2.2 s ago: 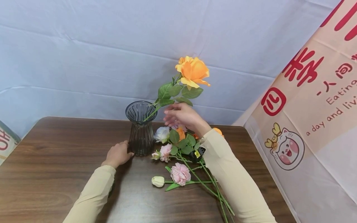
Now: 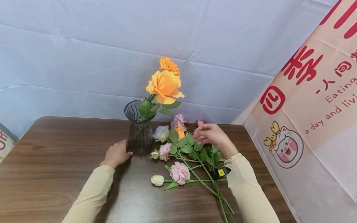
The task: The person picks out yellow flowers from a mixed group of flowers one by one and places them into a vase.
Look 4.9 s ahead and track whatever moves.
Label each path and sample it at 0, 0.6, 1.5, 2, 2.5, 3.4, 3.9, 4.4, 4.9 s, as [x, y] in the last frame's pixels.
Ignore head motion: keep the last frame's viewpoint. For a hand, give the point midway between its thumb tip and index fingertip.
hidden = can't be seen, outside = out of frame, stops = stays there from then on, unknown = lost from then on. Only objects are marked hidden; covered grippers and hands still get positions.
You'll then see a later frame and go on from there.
right hand: [198, 133] [212, 147] [221, 163] [219, 169] [216, 172] [215, 170] [214, 170] [217, 171] [217, 171]

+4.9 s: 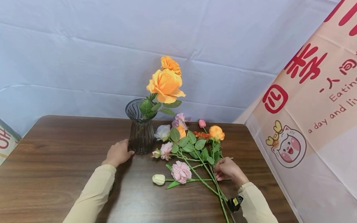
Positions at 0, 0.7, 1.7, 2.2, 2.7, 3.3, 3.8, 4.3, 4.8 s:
half-open yellow-orange rose: [214, 155] [221, 154] [226, 146] [228, 145] [227, 147] [222, 148] [221, 147] [221, 146] [220, 143]
right hand: [218, 171] [224, 164] [230, 155] [233, 153] [229, 154] [224, 152] [224, 150] [224, 146] [222, 143]

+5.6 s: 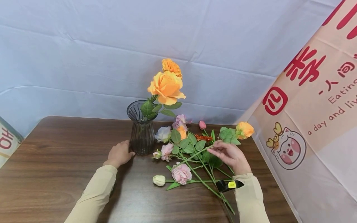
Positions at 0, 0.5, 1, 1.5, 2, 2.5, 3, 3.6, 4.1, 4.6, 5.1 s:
half-open yellow-orange rose: [218, 143] [215, 143] [213, 136] [210, 128] [209, 119] [208, 111] [208, 106] [207, 105] [208, 101] [208, 99] [204, 97]
right hand: [220, 143] [216, 144] [214, 137] [212, 128] [211, 118] [209, 111] [208, 107] [203, 107] [202, 103] [199, 102] [193, 102]

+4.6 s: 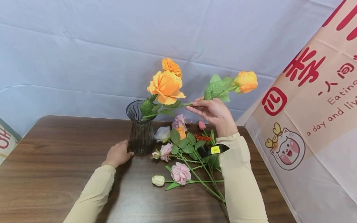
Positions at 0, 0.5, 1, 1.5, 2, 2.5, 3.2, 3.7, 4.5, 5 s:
half-open yellow-orange rose: [208, 98] [204, 97] [200, 94] [196, 94] [191, 95] [188, 97] [187, 98] [182, 98] stops
right hand: [198, 102] [193, 102] [187, 103] [182, 104] [178, 105] [176, 107] [175, 107] [172, 107] [169, 109] [170, 112]

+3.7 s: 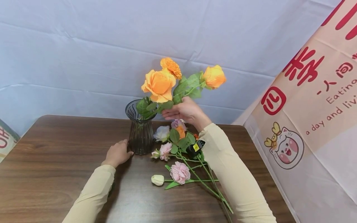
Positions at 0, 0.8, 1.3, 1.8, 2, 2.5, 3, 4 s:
right hand: [172, 107] [169, 108] [169, 111] [173, 113] [175, 113] [181, 116] [189, 121] [195, 143]

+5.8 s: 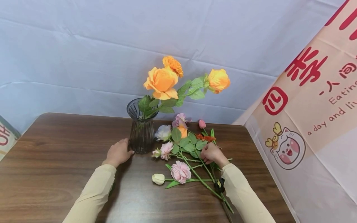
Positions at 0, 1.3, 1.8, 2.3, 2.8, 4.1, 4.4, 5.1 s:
small yellow-orange rose: [196, 151] [199, 150] [199, 150] [201, 151] [203, 150] [206, 145] stops
right hand: [206, 156] [205, 158] [206, 158] [207, 158] [208, 154] [210, 147] [210, 146] [212, 144]

